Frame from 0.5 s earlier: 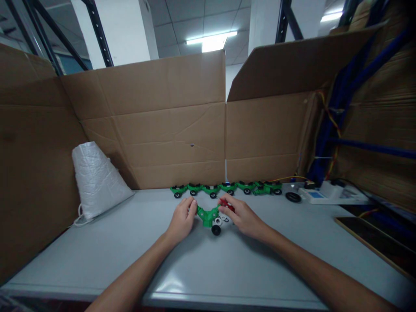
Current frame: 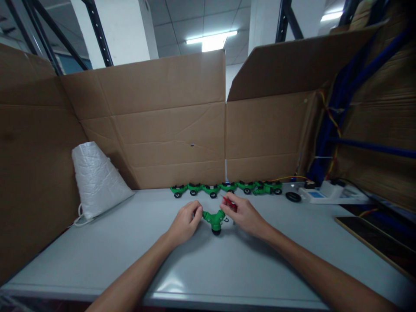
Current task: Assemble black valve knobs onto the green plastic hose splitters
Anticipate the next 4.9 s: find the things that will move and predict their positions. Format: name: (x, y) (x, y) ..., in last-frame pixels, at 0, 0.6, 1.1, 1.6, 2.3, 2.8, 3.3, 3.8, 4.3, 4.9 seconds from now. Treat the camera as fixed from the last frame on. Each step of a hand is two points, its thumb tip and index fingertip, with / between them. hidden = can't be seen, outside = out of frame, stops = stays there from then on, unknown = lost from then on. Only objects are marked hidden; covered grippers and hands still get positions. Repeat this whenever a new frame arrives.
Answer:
green plastic toy motorcycle body: (214, 219) (214, 221) (215, 222) (213, 222) (214, 223) (214, 224) (215, 223) (214, 222) (213, 220) (206, 212)
left hand: (202, 208)/(200, 218) (203, 210)/(201, 219) (205, 212)/(202, 220) (218, 235)/(209, 217) (218, 238)/(212, 214) (217, 237)/(212, 214) (216, 238)/(212, 214) (218, 233)/(212, 215) (214, 223)/(209, 215) (211, 223)/(206, 214)
right hand: (222, 206)/(225, 210) (223, 212)/(226, 216) (224, 212)/(227, 217) (224, 213)/(227, 217) (225, 213)/(226, 217) (227, 215)/(226, 217) (227, 215)/(225, 216) (226, 213)/(225, 215) (220, 206)/(225, 213) (222, 201)/(225, 208)

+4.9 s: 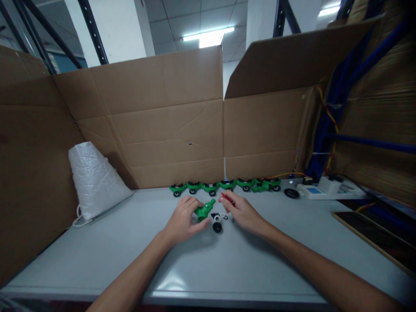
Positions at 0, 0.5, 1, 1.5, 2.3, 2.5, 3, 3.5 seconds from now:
green plastic toy motorcycle body: (204, 211) (200, 223) (204, 226) (205, 227) (203, 227) (204, 227) (204, 228) (204, 231)
small red screwdriver: (228, 199) (231, 197) (233, 203) (231, 207) (223, 210) stops
left hand: (210, 221)/(205, 212) (205, 230)/(197, 227) (208, 240)/(203, 227) (213, 244)/(205, 228) (212, 236)/(202, 231) (210, 236)/(201, 231) (210, 239)/(201, 230) (211, 227)/(203, 227)
right hand: (220, 198)/(224, 206) (227, 193)/(226, 203) (228, 191)/(228, 202) (226, 193)/(227, 204) (220, 200)/(221, 210) stops

